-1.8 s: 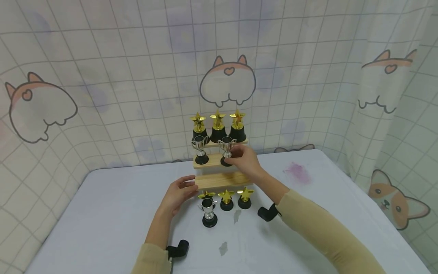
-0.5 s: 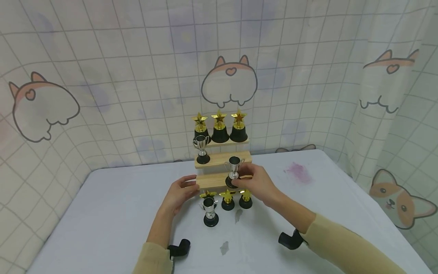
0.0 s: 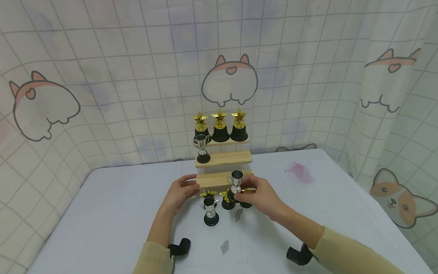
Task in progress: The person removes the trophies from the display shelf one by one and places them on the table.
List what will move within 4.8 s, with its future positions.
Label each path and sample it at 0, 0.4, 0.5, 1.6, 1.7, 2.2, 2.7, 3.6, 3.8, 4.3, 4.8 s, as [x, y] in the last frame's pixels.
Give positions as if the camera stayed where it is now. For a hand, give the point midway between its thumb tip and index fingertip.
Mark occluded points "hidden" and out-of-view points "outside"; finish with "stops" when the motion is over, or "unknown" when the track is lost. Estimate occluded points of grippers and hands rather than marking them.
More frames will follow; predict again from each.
small silver cup trophy: [235, 186] [235, 199] [235, 201] [232, 212] [231, 212] [230, 210] stops
right hand: [235, 189] [234, 201] [234, 203] [232, 215] [231, 215] [231, 212] [230, 211] [250, 196] [249, 189] [238, 175] [221, 162]

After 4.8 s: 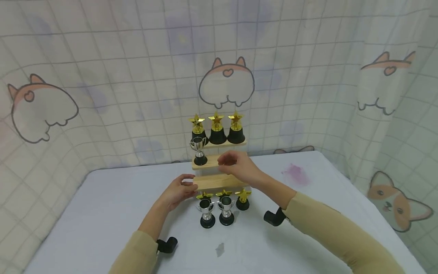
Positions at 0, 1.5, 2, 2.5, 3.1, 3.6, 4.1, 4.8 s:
small silver cup trophy: [199, 151] [199, 151] [199, 153] [201, 152] [206, 153] [215, 156] [221, 161] [234, 168]
right hand: [217, 164] [201, 154] [200, 156] [201, 156] [207, 157] [215, 160] [220, 165] [233, 172]

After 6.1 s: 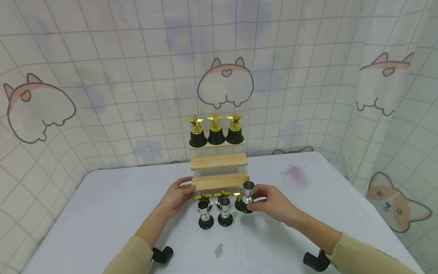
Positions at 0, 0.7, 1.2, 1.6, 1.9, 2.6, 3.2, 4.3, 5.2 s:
small silver cup trophy: [248, 196] [247, 209] stops
right hand: [245, 200] [245, 212] [244, 213] [243, 213] [244, 212] [256, 193] [254, 166] [242, 132] [234, 128]

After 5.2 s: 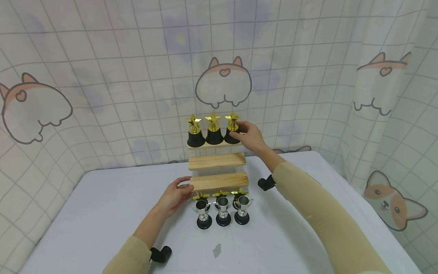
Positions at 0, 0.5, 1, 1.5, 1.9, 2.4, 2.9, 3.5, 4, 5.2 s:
large gold star trophy with black base: [233, 129] [233, 129] [235, 130] [239, 133] [243, 139] [248, 151] [257, 170] [262, 189] [257, 202] [232, 231]
right hand: [232, 128] [232, 128] [235, 129] [238, 132] [242, 137] [248, 150] [255, 167] [260, 186] [255, 197] [231, 222]

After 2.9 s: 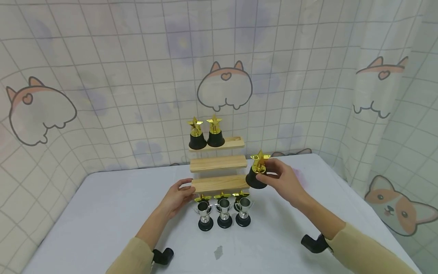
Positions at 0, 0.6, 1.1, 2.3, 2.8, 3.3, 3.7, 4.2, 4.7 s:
large gold star trophy with black base: [258, 171] [263, 191] [259, 203] [234, 232] [225, 236] [217, 239] [210, 238] stops
right hand: [256, 168] [261, 188] [256, 199] [232, 223] [224, 229] [217, 231] [211, 231] [208, 231] [217, 230]

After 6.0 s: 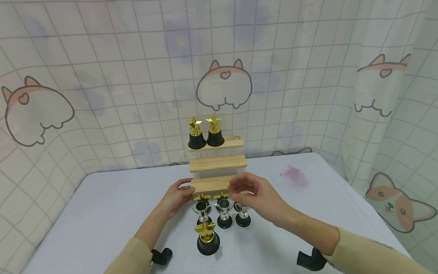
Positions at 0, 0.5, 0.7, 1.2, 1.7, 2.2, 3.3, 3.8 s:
right hand: [230, 188] [230, 166] [231, 158] [228, 144] [225, 134] [219, 129] stops

